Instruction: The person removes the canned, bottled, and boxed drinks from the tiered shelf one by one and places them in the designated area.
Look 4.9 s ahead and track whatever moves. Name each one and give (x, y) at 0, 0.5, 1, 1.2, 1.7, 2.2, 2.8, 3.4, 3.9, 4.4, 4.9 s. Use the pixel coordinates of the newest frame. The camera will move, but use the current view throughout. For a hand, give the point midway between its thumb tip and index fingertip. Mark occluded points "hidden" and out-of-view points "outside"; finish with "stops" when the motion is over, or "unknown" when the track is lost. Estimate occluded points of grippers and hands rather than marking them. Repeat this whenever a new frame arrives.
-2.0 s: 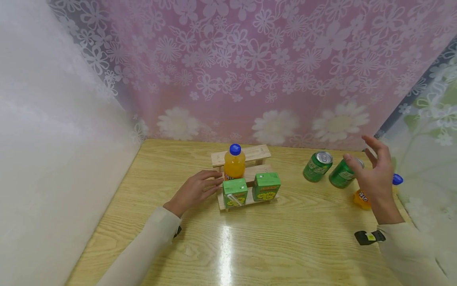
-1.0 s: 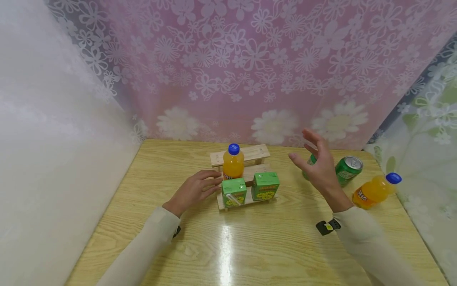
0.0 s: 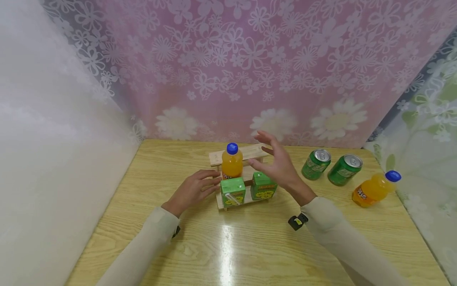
orange Fanta bottle with blue cap: (232, 162) (232, 162) (233, 162) (232, 162) (233, 163) (237, 158) (250, 146) (273, 141) (293, 147) (307, 154) (319, 162)
right hand: (257, 145) (240, 151) (233, 157) (233, 157) (233, 158) (238, 152) (253, 140) (276, 134) (296, 140) (310, 147) (324, 156)

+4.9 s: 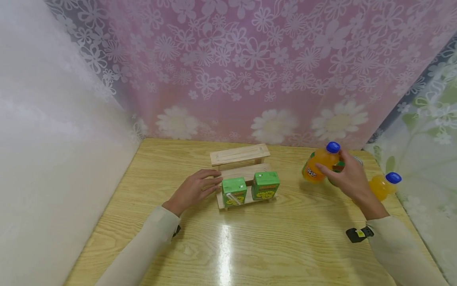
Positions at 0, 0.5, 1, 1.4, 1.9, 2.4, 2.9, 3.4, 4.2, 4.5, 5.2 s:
orange Fanta bottle with blue cap: (321, 163) (332, 169) (336, 176) (339, 181) stops
right hand: (325, 157) (337, 163) (341, 169) (344, 173) (347, 177) (346, 175) (349, 171) (354, 163) (315, 166) (298, 168) (277, 177)

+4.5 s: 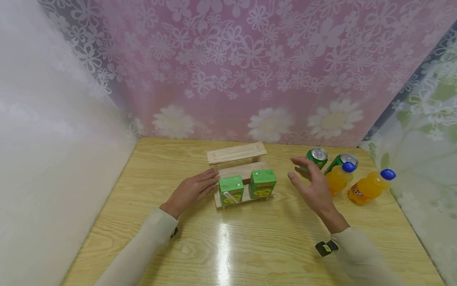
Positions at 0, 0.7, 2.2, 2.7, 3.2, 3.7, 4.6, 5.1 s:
green drink carton: (262, 184) (263, 184) (271, 182) (284, 180) (293, 180) (297, 178) stops
right hand: (295, 166) (274, 176) (282, 176) (295, 174) (304, 174) (308, 175) (310, 174) (312, 173)

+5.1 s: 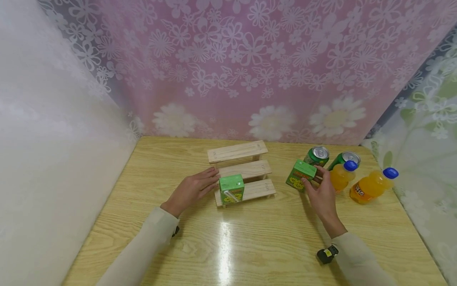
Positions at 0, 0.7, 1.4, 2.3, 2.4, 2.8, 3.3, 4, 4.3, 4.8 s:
green drink carton with straw: (231, 189) (231, 189) (231, 189) (231, 189) (231, 189) (231, 189) (231, 190) (235, 187) (246, 185) (267, 184)
right hand: (313, 172) (313, 169) (297, 165) (264, 174) (260, 175) (249, 181) (242, 183) (246, 181) (257, 179) (280, 178)

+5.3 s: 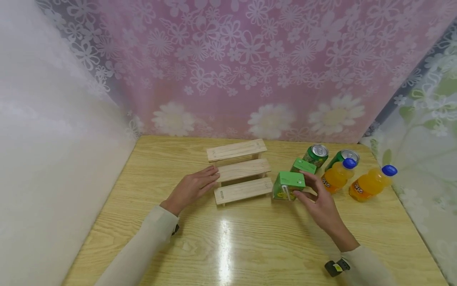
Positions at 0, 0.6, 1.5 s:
green drink carton with straw: (288, 186) (311, 190) (329, 195)
right hand: (302, 181) (325, 187) (343, 192)

